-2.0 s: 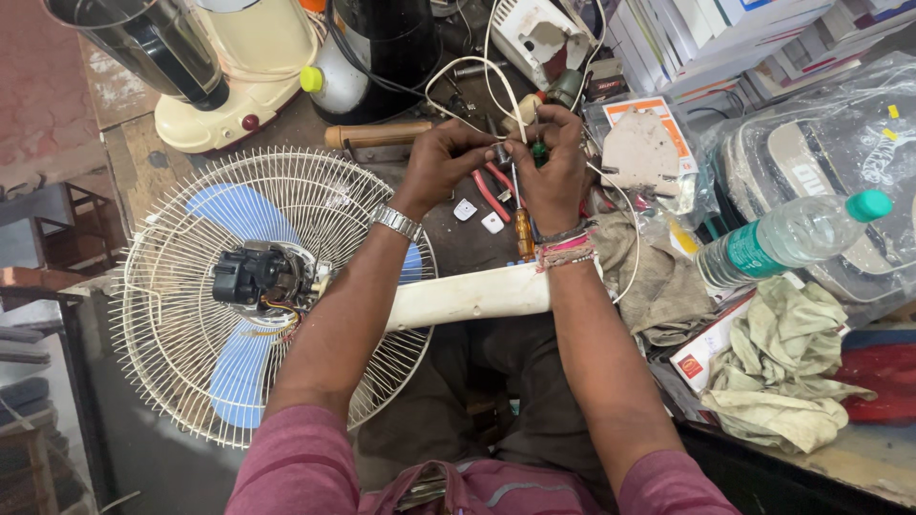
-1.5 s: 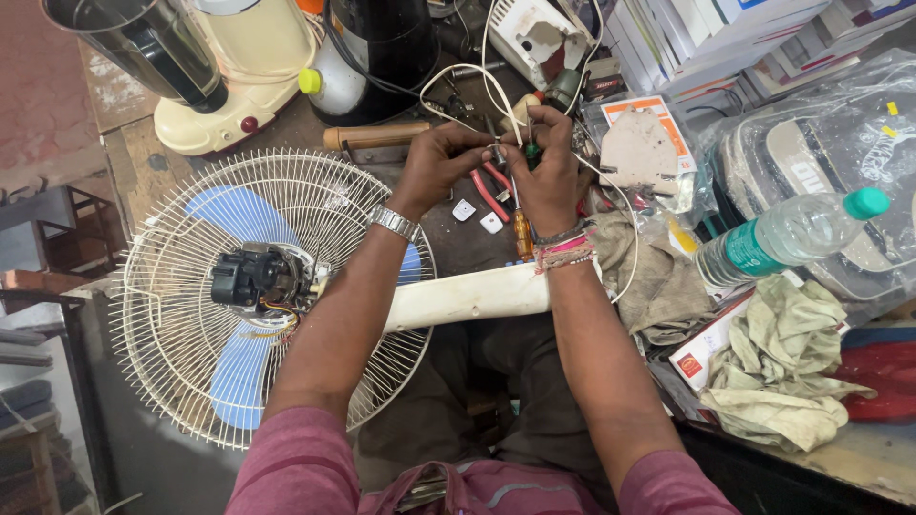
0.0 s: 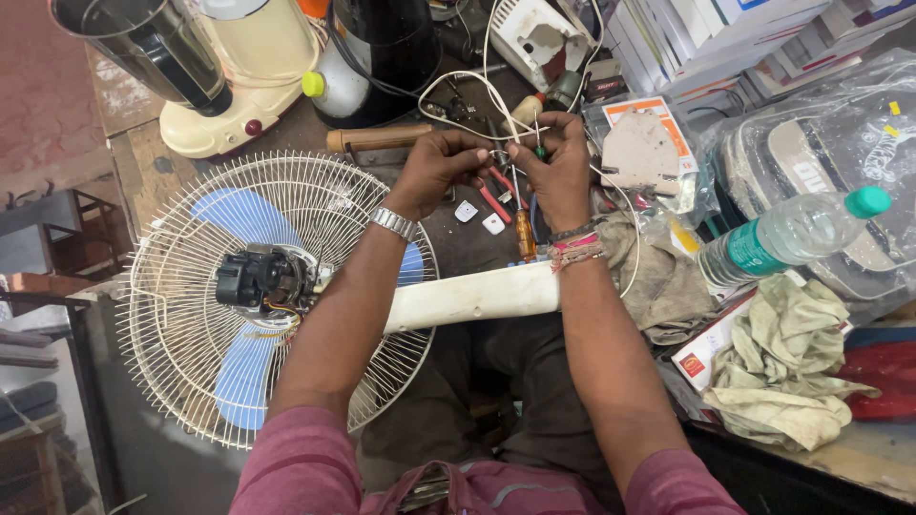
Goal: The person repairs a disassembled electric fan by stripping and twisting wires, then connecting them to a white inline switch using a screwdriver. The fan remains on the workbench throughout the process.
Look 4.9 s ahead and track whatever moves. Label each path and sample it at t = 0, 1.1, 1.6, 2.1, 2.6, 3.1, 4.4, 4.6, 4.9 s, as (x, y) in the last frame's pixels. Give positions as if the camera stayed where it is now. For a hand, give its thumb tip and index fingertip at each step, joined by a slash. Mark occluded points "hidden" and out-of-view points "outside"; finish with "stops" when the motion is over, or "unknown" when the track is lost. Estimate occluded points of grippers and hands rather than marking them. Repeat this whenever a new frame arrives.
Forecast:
green-handled screwdriver: (540, 147) (544, 144) (531, 146) (506, 160) (503, 158) (502, 157) (524, 170) (508, 164) (506, 164)
white power cord: (499, 96) (487, 98) (462, 85) (469, 85) (471, 87) stops
left hand: (483, 152)/(489, 149) (480, 150)/(488, 147) (457, 128)/(467, 126) (463, 130)/(471, 122) (467, 132)/(475, 124) stops
right hand: (511, 150)/(539, 120) (523, 138)/(545, 119) (517, 154)/(521, 125) (501, 168)/(501, 140) (500, 171)/(499, 143) (506, 169)/(502, 141) (506, 164)/(532, 137) (511, 162)/(528, 142) (509, 164)/(523, 142)

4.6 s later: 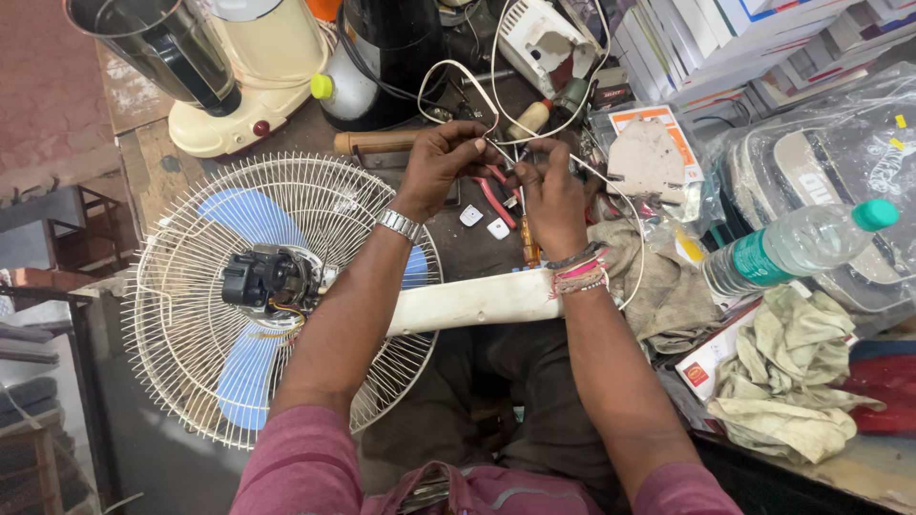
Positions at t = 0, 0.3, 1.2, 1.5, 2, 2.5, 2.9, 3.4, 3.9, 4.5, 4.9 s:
green-handled screwdriver: (515, 167) (513, 168) (525, 169) (526, 177) (524, 178) (524, 177) (522, 182) (523, 182) (523, 181) (515, 180) (511, 187)
right hand: (518, 165)/(536, 147) (516, 168)/(531, 147) (517, 167)/(533, 144) (509, 172)/(530, 146) (507, 168)/(527, 141) (506, 170)/(528, 142) (506, 172)/(525, 143) (507, 170)/(527, 143) (506, 169)/(525, 143) (510, 177)/(520, 152) (513, 178)/(511, 163)

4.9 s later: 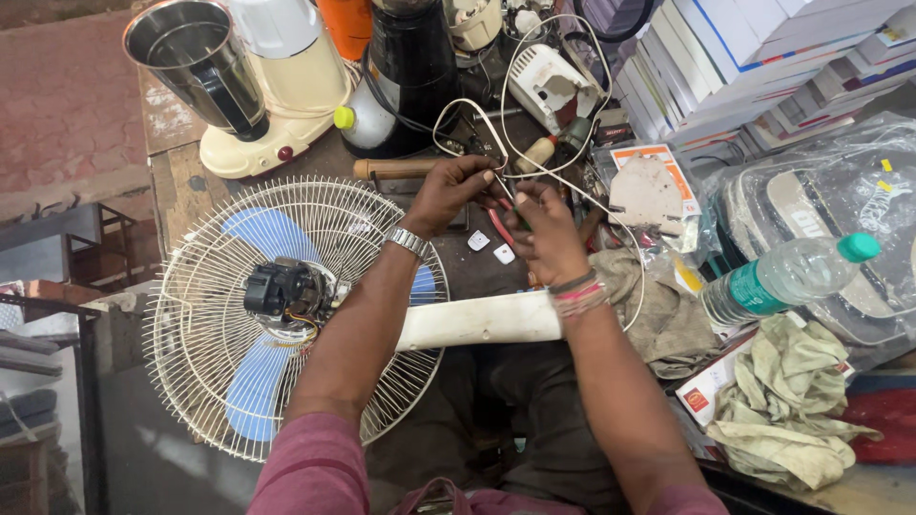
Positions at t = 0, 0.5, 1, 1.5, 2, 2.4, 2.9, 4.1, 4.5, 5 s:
green-handled screwdriver: (518, 212) (521, 209) (520, 206) (518, 199) (553, 179) (548, 174) (553, 179) (514, 187) (514, 190) (500, 178)
white power cord: (494, 132) (495, 135) (496, 132) (498, 135) (495, 122) (504, 130) (514, 135) (484, 110) stops
left hand: (490, 174)/(501, 169) (491, 178)/(503, 173) (494, 177)/(504, 177) (496, 180)/(506, 180) (484, 165)/(495, 158) (497, 183)/(499, 168) (496, 179)/(497, 168) (475, 152)/(486, 153) (474, 151)/(486, 152) (480, 158)/(489, 161)
right hand: (520, 203)/(518, 190) (511, 207)/(526, 181) (511, 203)/(522, 182) (519, 199)/(522, 191) (526, 179)/(533, 159) (515, 174)/(527, 147) (523, 178)/(545, 156) (504, 195)/(510, 163) (498, 189)/(504, 170) (499, 194)/(501, 176)

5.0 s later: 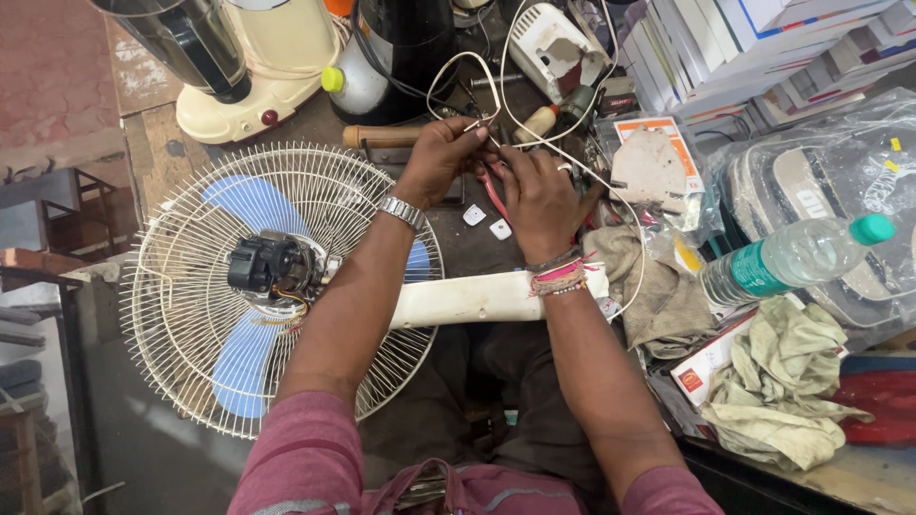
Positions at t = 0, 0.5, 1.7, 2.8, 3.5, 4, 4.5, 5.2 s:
green-handled screwdriver: (504, 153) (515, 171) (551, 163) hidden (556, 164) (558, 180) (565, 160) hidden
white power cord: (491, 82) (498, 88) (528, 102) (526, 116) (536, 104) (566, 96) (553, 95) (537, 93)
small white square switch cover: (474, 215) (474, 215) (474, 215) (474, 215) (493, 179) (509, 150) (522, 150) (513, 154)
left hand: (481, 130)/(491, 134) (484, 136)/(493, 140) (515, 176)/(514, 162) (488, 191)/(500, 172) (479, 203)/(479, 202) (509, 154)/(516, 132) (516, 167)/(526, 133) (511, 154)/(523, 144)
right hand: (502, 170)/(505, 151) (506, 169)/(515, 154) (518, 155)/(523, 149) (523, 165)/(538, 160) (526, 154)/(535, 148) (552, 140)/(555, 139) (534, 145)/(547, 143) (545, 150)/(548, 117)

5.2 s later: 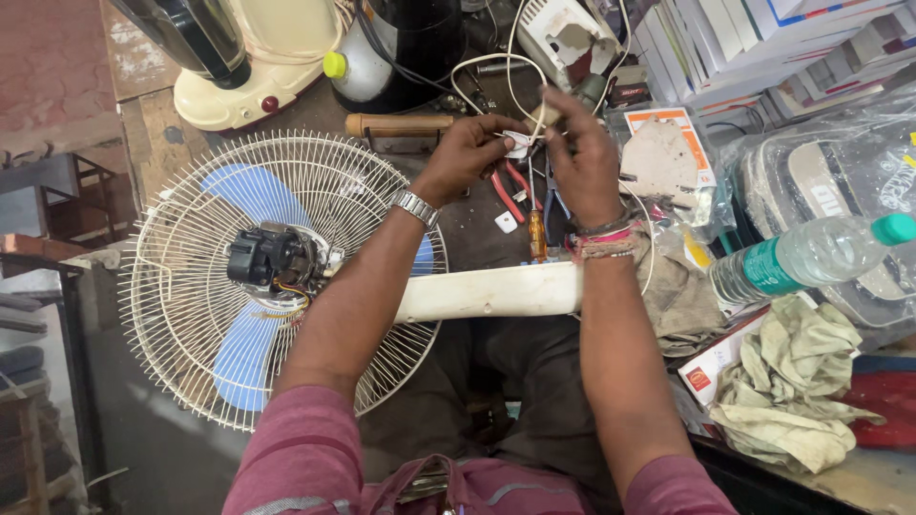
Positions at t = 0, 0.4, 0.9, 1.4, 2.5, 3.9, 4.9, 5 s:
green-handled screwdriver: hidden hidden hidden hidden hidden (558, 151) (579, 143) (581, 143)
white power cord: (542, 80) (541, 86) (543, 85) (539, 86) (504, 95) (502, 92) (462, 100) (463, 106)
small white square switch cover: (517, 143) (505, 133) (517, 140) (524, 126) (522, 154) hidden (536, 146) (538, 148)
left hand: (514, 143)/(527, 133) (502, 129)/(515, 120) (514, 145)/(517, 131) (511, 136)/(519, 123) (528, 164)/(530, 156) (522, 156)/(524, 144) (518, 153)/(519, 163) (518, 148)/(522, 167)
right hand: (549, 139)/(553, 106) (530, 142)/(540, 135) (526, 143)/(533, 139) (531, 134)/(534, 138) (526, 139)/(528, 140) (519, 144)/(525, 128) (548, 127)/(548, 128) (549, 126)/(549, 127)

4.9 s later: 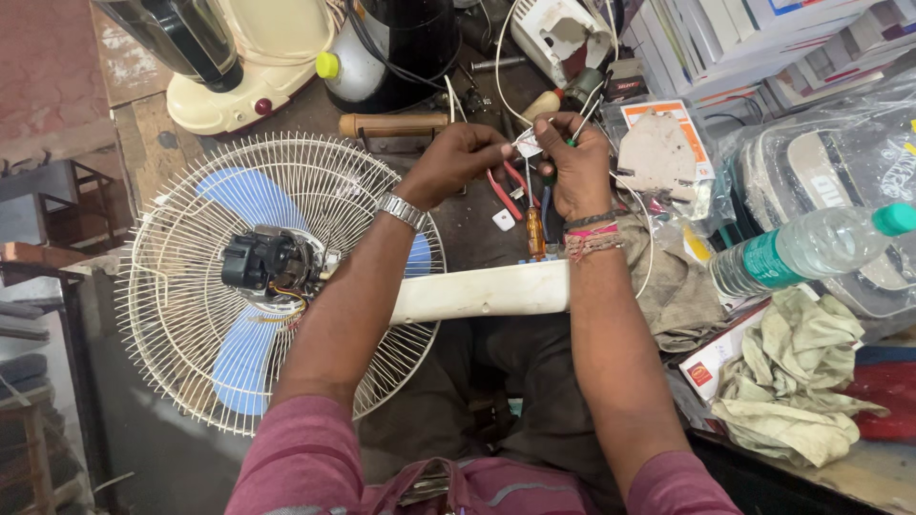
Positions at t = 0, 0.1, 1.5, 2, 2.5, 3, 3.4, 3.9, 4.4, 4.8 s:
white power cord: (454, 97) (455, 103) (411, 105) (411, 105) (412, 106) (417, 105) (418, 104) (417, 105) (419, 102) (413, 108)
small white square switch cover: (528, 143) (531, 144) (518, 144) (514, 138) (517, 139) (518, 153) (521, 147) (507, 144) (497, 150) (496, 154)
left hand: (511, 150)/(513, 160) (511, 145)/(516, 164) (506, 149)/(501, 156) (503, 142)/(500, 147) (506, 145)/(503, 153) (509, 150)/(509, 153) (506, 140)/(514, 141) (495, 137)/(508, 126) (486, 142)/(502, 133) (487, 152)/(497, 160)
right hand: (541, 123)/(541, 124) (542, 122)/(542, 123) (547, 120)/(541, 126) (530, 134)/(539, 123) (531, 133)/(545, 113) (526, 138)/(534, 115) (532, 134)/(541, 111) (533, 131)/(540, 116) (539, 129)/(544, 119) (519, 156)/(532, 114)

